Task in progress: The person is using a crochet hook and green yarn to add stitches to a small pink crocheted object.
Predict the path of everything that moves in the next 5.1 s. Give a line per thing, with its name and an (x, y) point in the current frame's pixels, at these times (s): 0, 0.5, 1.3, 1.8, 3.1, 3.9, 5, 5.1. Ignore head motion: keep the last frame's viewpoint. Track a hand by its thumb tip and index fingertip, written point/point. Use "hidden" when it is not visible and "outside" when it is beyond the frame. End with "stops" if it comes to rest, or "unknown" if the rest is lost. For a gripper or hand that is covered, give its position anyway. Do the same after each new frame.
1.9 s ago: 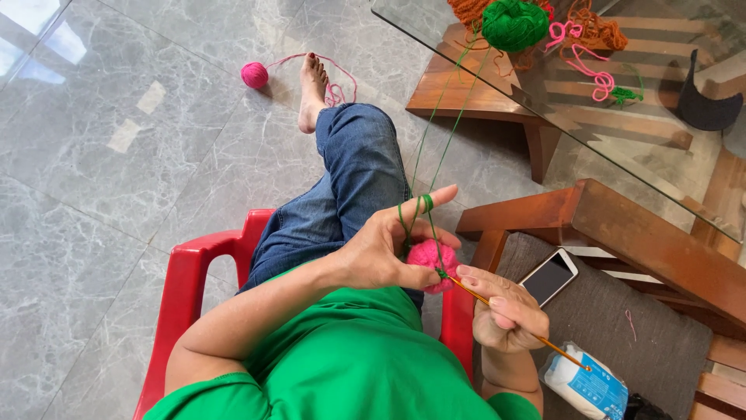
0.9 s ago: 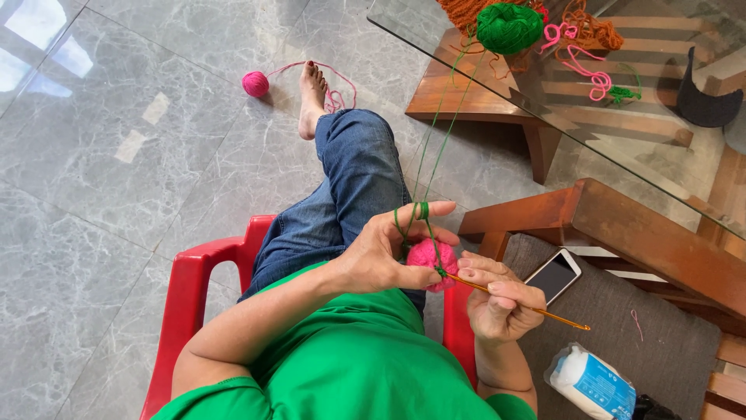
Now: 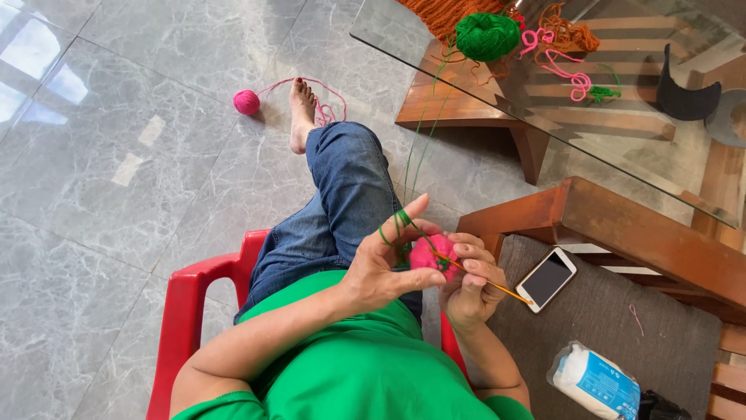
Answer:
orange crochet hook: (481, 278) (467, 286) (488, 296) (489, 303) (502, 278) (501, 313) (464, 280) (462, 279)
small pink crocheted piece: (435, 258) (431, 259) (438, 271) (447, 270) (426, 279) (435, 257) (414, 247) (413, 246)
green yarn: (403, 218) (388, 216) (398, 206) (405, 203) (440, 232) (427, 229) (401, 218) (399, 217)
left hand: (442, 285)/(423, 200) (442, 279)/(400, 184) (446, 300)/(411, 178) (451, 291)/(415, 179) (425, 285)/(465, 226) (432, 260)/(451, 218) (418, 252)/(418, 205) (416, 251)/(419, 206)
right hand: (477, 283)/(465, 266) (458, 293)/(454, 274) (485, 306)/(473, 287) (472, 305)/(469, 288) (494, 282)/(477, 280) (475, 300)/(480, 286) (437, 269)/(436, 260) (435, 267)/(433, 259)

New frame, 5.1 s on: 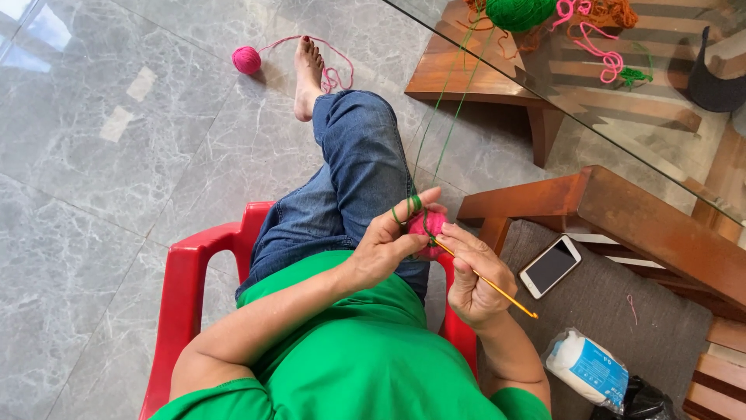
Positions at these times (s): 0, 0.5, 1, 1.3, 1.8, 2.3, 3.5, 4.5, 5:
orange crochet hook: (484, 278) (459, 296) (468, 291) (465, 295) (469, 298) (486, 299) (504, 300) (480, 314) (503, 306)
small pink crocheted piece: (428, 234) (437, 231) (431, 230) (439, 229) (436, 228) (440, 233) (441, 259) (449, 243) (445, 245)
green yarn: (415, 203) (419, 202) (423, 211) (415, 197) (420, 200) (426, 211) (430, 222) stops
left hand: (431, 240)/(437, 192) (435, 235)/(441, 190) (425, 236)/(445, 201) (438, 235)/(433, 179) (437, 235)/(439, 183) (441, 241)/(450, 199) (441, 249)/(461, 232) (441, 246)/(459, 215) (434, 248)/(455, 243)
right hand: (456, 264)/(453, 254) (439, 279)/(445, 262) (441, 267)/(442, 255) (446, 276)/(452, 262) (448, 280)/(451, 266) (465, 289)/(464, 274) (490, 308)/(474, 283) (471, 300)/(473, 293) (485, 293)/(484, 283)

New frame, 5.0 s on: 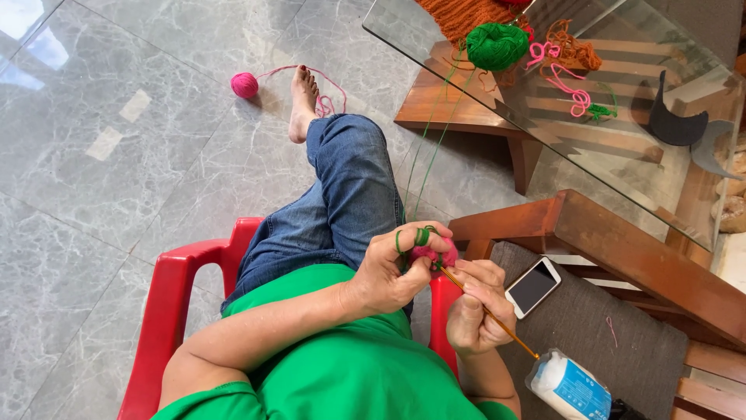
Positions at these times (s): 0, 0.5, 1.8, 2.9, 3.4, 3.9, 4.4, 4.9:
orange crochet hook: (488, 312) (459, 319) (467, 323) (457, 309) (472, 317) (486, 334) (505, 326) (482, 324)
small pink crocheted piece: (435, 253) (436, 245) (437, 250) (448, 271) (442, 275) (437, 277) (431, 282) (450, 287)
green yarn: (422, 237) (418, 232) (423, 229) (419, 233) (427, 222) (430, 223) (443, 239) (446, 247)
left hand: (424, 256)/(444, 251) (430, 248)/(446, 240) (428, 255)/(439, 250) (444, 282)/(441, 209) (441, 287)/(454, 207) (436, 280)/(454, 208) (425, 294)/(469, 231) (455, 297)/(484, 240)
right hand: (471, 299)/(471, 290) (450, 304)/(452, 297) (454, 305)/(452, 302) (446, 296)/(446, 296) (458, 319)/(459, 306) (478, 332)/(478, 318) (491, 324)/(487, 314) (463, 325)/(467, 311)

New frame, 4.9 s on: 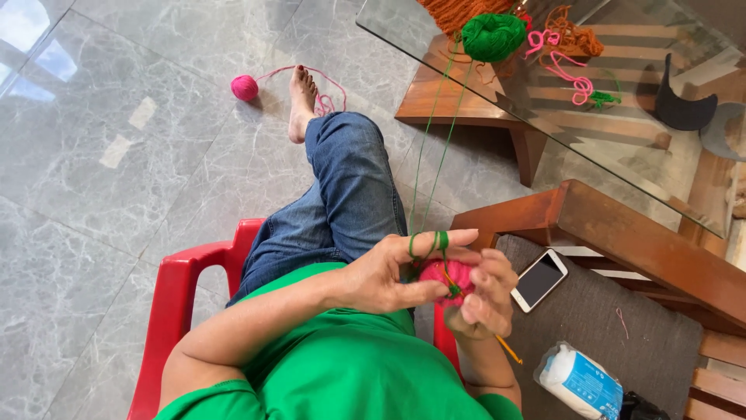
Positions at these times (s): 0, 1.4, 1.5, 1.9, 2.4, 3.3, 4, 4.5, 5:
orange crochet hook: (483, 317) (468, 290) (461, 301) (485, 306) (501, 328) (499, 349) (475, 347) (476, 343) (502, 340)
small pink crocheted piece: (446, 281) (439, 259) (446, 262) (443, 267) (437, 269) (436, 271) (442, 281) (441, 275) (434, 269)
green yarn: (442, 240) (422, 227) (420, 228) (419, 206) (426, 216) (440, 230) (437, 227) (429, 211) (443, 225)
left hand: (451, 291)/(479, 233) (444, 274)/(445, 200) (453, 276)/(448, 199) (446, 278)/(439, 184) (439, 278)/(449, 200) (438, 283)/(469, 220) (445, 284)/(467, 229) (447, 283)/(456, 196) (434, 283)/(474, 224)
right hand: (463, 319)/(467, 305) (451, 289)/(454, 281) (443, 284)/(452, 290) (466, 311)/(462, 289) (490, 327)/(492, 309) (470, 326)/(483, 321) (456, 331)/(470, 318) (459, 329)/(473, 319) (482, 326)/(492, 323)

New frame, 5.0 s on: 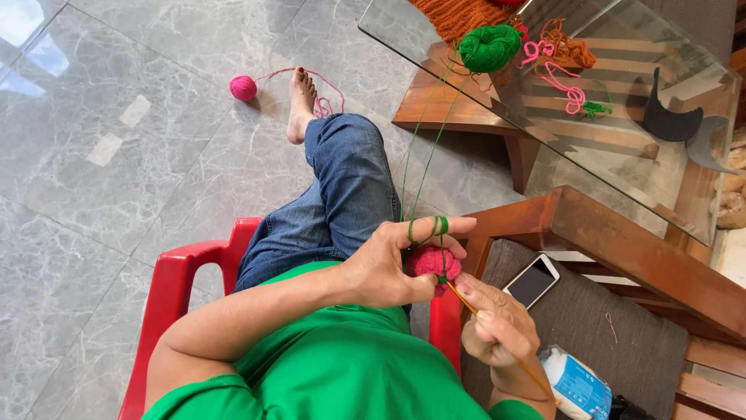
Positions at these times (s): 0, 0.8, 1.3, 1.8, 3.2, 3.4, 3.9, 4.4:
orange crochet hook: (498, 338) (518, 289) (483, 317) (495, 290) (481, 280) (485, 263) (484, 280) (468, 303)
small pink crocheted piece: (432, 268) (434, 268) (444, 272) (447, 263) (435, 253) (431, 249) (432, 248) (445, 267)
green yarn: (442, 225) (440, 238) (434, 225) (416, 228) (424, 227) (411, 219) (418, 220) (429, 231)
left hand: (433, 281)/(472, 225) (435, 280)/(467, 241) (453, 285)/(466, 217) (441, 269)/(446, 220) (448, 274)/(452, 210) (440, 286)/(440, 211) (446, 273)/(448, 209) (456, 297)/(459, 221)
right hand: (478, 324)/(488, 321) (507, 289)/(493, 283) (465, 317)/(464, 302) (489, 297)/(477, 278) (473, 280)/(463, 271) (495, 264)/(480, 257) (480, 283)/(468, 273) (452, 308)/(454, 297)

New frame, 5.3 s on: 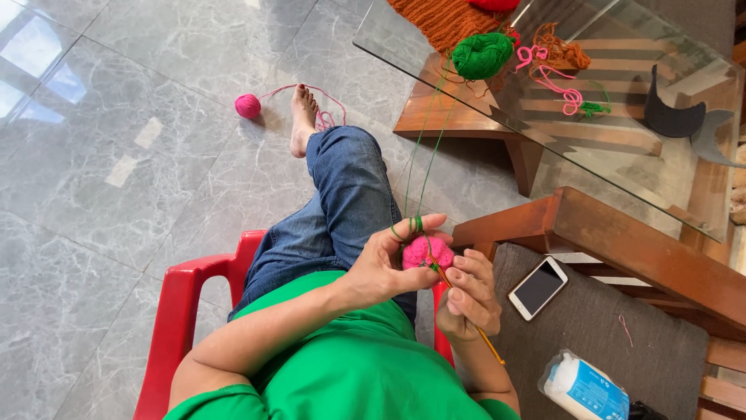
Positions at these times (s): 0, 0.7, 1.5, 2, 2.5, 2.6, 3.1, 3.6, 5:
orange crochet hook: (470, 314) (465, 297) (459, 304) (486, 294) (491, 292) (493, 295) (496, 313) (491, 314) (476, 297)
small pink crocheted piece: (428, 257) (422, 260) (441, 265) (421, 272) (418, 274) (418, 275) (413, 274) (422, 266) (422, 273)
green yarn: (417, 225) (408, 228) (414, 224) (422, 237) (422, 233) (426, 244) (427, 247) (419, 240) (406, 232)
left hand: (440, 279)/(441, 217) (429, 270)/(437, 215) (442, 275)/(432, 207) (424, 287)/(448, 229) (423, 288)/(448, 224) (426, 289)/(456, 242) (419, 296)/(445, 259) (433, 285)/(445, 228) (428, 291)/(437, 226)
right hand: (453, 313)/(448, 299) (451, 294)/(445, 288) (437, 280)/(444, 290) (478, 305)/(460, 291) (485, 300)/(468, 287) (487, 308)/(470, 291) (475, 323)/(457, 303) (466, 312)/(455, 293) (470, 307)/(468, 301)

